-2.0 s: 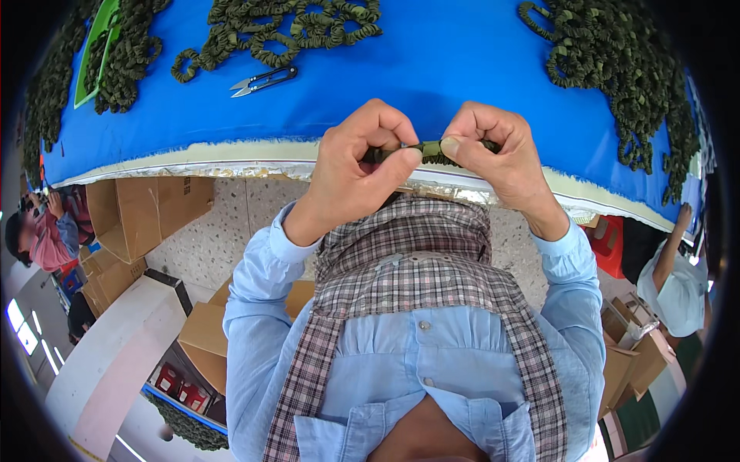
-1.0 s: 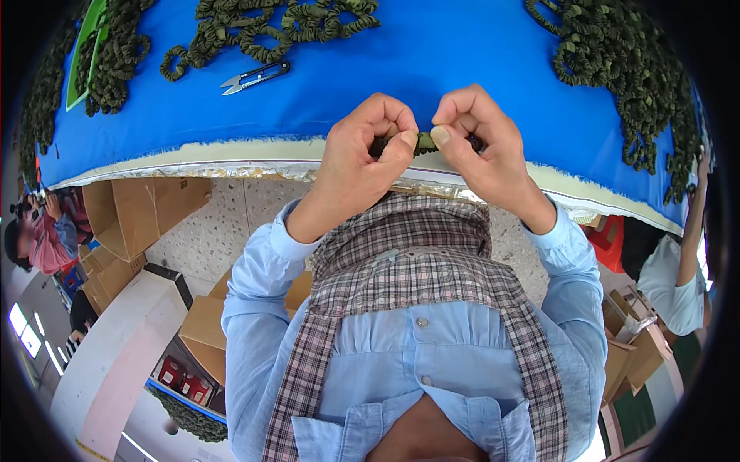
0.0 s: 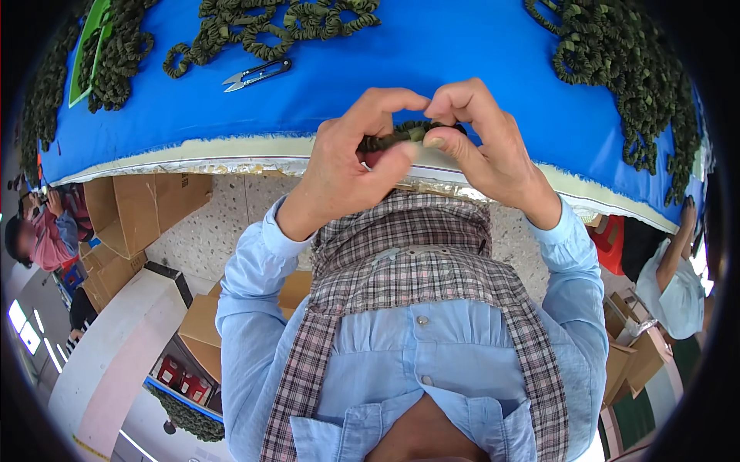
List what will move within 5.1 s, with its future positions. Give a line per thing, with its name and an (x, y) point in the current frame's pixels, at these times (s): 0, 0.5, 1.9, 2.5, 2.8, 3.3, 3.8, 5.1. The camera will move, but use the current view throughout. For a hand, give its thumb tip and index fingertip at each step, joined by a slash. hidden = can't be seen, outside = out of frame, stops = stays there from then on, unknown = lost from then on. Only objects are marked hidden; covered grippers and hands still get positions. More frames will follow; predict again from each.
olive green scrunchie: (413, 135) (406, 134) (462, 69) (453, 4) outside hidden hidden hidden
olive green scrunchie: (357, 6) (357, 6) (357, 6) (357, 6) (357, 6) outside outside (446, 91)
black thread snips: (258, 75) (258, 75) (258, 75) (258, 75) (258, 75) (262, 82) (220, 99) (220, 99)
left hand: (412, 146)/(413, 117) (422, 142)/(416, 120) (303, 66)/(295, 52) (404, 9)/outside (324, 42)/(319, 22) (298, 102)/(269, 85) (254, 94)/(238, 85) (424, 57)/(431, 48)
right hand: (430, 133)/(437, 110) (441, 122)/(449, 96) (491, 57)/(486, 59) (508, 3)/(493, 12) outside outside outside (447, 56)/(434, 41)

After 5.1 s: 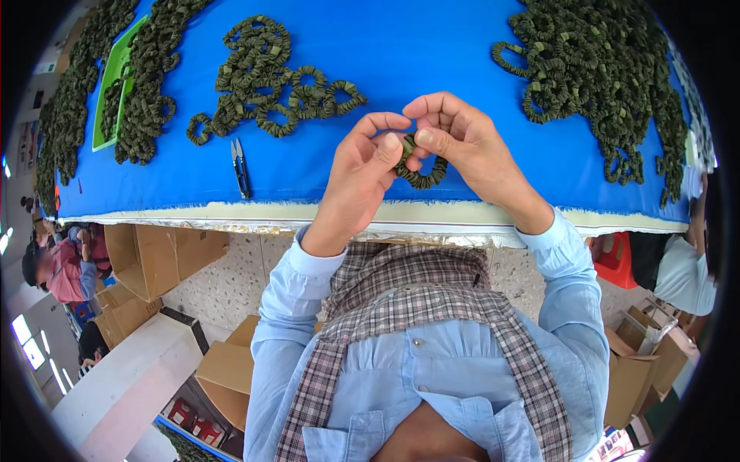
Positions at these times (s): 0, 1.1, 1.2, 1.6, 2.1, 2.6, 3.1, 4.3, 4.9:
olive green scrunchie: (420, 161) (419, 168) (417, 168) (415, 171) (425, 170) (423, 173) (414, 181) (425, 177) (419, 180)
left hand: (399, 136)/(409, 121) (393, 153)/(386, 135) (388, 153)/(380, 135) (404, 175)/(398, 173) (389, 160)/(385, 174) (390, 162)/(394, 178) (395, 153)/(403, 165) (390, 157)/(395, 172) (384, 156)/(393, 169)
right hand: (419, 130)/(410, 115) (410, 170)/(409, 163) (411, 170)/(411, 163) (428, 174)/(431, 165) (429, 175)/(425, 155) (424, 177)/(422, 166) (424, 171)/(421, 139) (412, 183)/(411, 166) (418, 184)/(419, 170)

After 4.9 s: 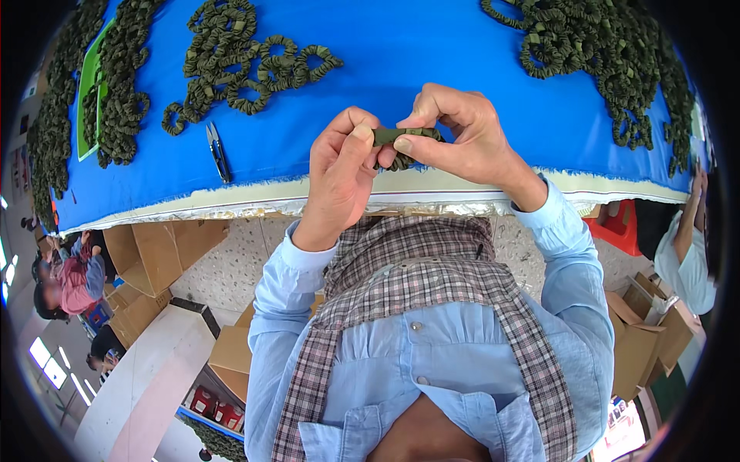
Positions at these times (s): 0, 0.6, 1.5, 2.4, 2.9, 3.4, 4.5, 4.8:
olive green scrunchie: (404, 146) (388, 117) (389, 93) hidden hidden hidden hidden hidden
olive green scrunchie: (317, 61) (317, 61) (317, 61) (317, 61) (328, 44) (409, 47) (412, 77) (415, 76)
small heap of green scrunchies: (231, 59) (231, 59) (231, 59) (231, 59) (257, 51) (272, 49) stops
left hand: (362, 121)/(374, 135) (374, 98)/(382, 84) (402, 77)/(401, 69) (225, 130)/(207, 123) (258, 52)/(213, 44) (379, 63)/(363, 37) (374, 69)/(382, 54) (374, 68)/(381, 55)
right hand: (404, 150)/(404, 135) (398, 119)/(433, 123) (406, 98)/(425, 99) (600, 18)/(612, 22) (340, 33)/(333, 18) (408, 37)/(400, 19) (428, 98)/(431, 85) (442, 112)/(446, 109)

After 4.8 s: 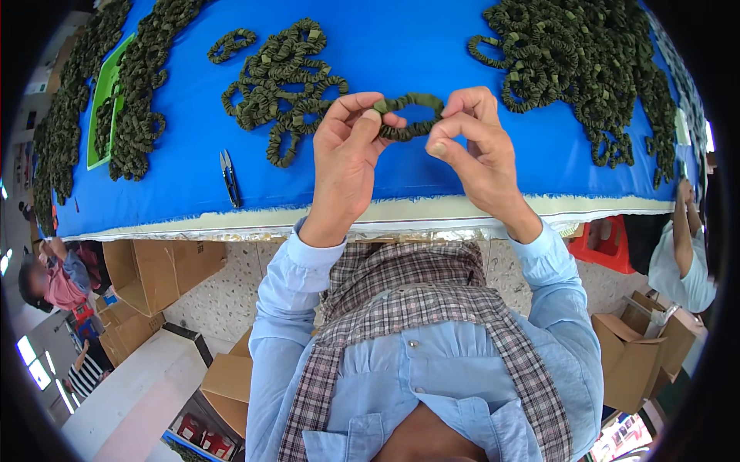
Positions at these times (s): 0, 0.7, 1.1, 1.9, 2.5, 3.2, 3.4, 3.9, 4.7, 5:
olive green scrunchie: (409, 117) (415, 126) (423, 153) (417, 155) (419, 162) (413, 163) (410, 169) (412, 168) (415, 170) (420, 167)
left hand: (375, 110)/(380, 98) (383, 121)/(385, 105) (393, 139)/(395, 111) (376, 157)/(376, 123) (405, 158)/(402, 162) (390, 153)/(390, 161) (383, 160)/(377, 167) (389, 162)/(381, 168) (384, 153)/(388, 166) (384, 161)/(385, 171)
right hand: (431, 147)/(435, 144) (442, 123)/(445, 109) (439, 121)/(429, 102) (401, 166)/(398, 144) (416, 171)/(413, 147) (411, 170)/(402, 138) (414, 184)/(405, 139) (411, 171)/(413, 160) (431, 159)/(419, 129) (406, 176)/(403, 159)

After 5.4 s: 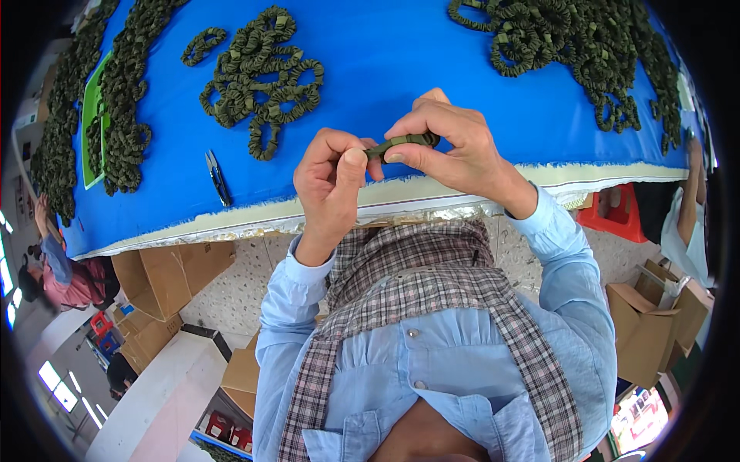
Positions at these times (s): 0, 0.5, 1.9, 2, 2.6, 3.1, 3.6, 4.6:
olive green scrunchie: (399, 146) (405, 112) (435, 117) (429, 109) hidden hidden hidden hidden
olive green scrunchie: (203, 46) (203, 46) (203, 46) (203, 46) (203, 46) (227, 46) (347, 72) (386, 88)
left hand: (359, 150)/(363, 152) (366, 96)/(381, 106) (403, 83)/(413, 83) (394, 87)/(404, 78) (213, 79)/(220, 69) (227, 58)/(218, 48) (353, 77)/(346, 57) (363, 85)/(353, 62)
right hand: (394, 157)/(395, 143) (405, 96)/(406, 88) (473, 121)/(448, 137) (465, 115)/(445, 130) (559, 16)/(550, 14) (498, 45)/(491, 36) (390, 72)/(383, 64) (396, 96)/(396, 78)

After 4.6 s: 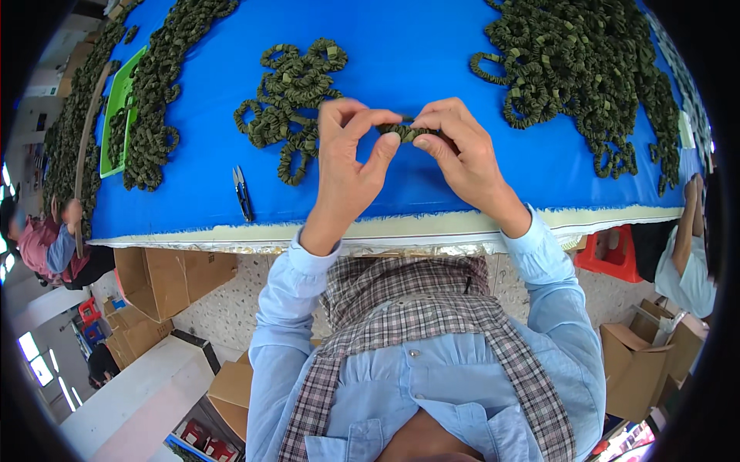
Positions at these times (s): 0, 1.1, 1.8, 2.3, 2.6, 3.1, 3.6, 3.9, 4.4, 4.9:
olive green scrunchie: (410, 134) (431, 186) (439, 192) (425, 190) (432, 181) (428, 188) (416, 186) (420, 178) (426, 176) (425, 164)
left hand: (391, 129)/(385, 107) (397, 148)/(403, 159) (442, 188)/(436, 179) (441, 184)/(436, 174) (399, 179)/(407, 172) (411, 186)/(419, 169) (412, 190)/(408, 178) (395, 174)/(397, 164) (414, 173)/(416, 156) (415, 176)/(413, 162)
right hand: (418, 141)/(420, 126) (460, 180)/(464, 183) (472, 179)/(470, 188) (452, 176)/(451, 187) (476, 158)/(470, 167) (452, 166)/(452, 178) (453, 174)/(452, 177) (445, 168)/(444, 168) (438, 162)/(436, 161) (455, 137)/(458, 145)

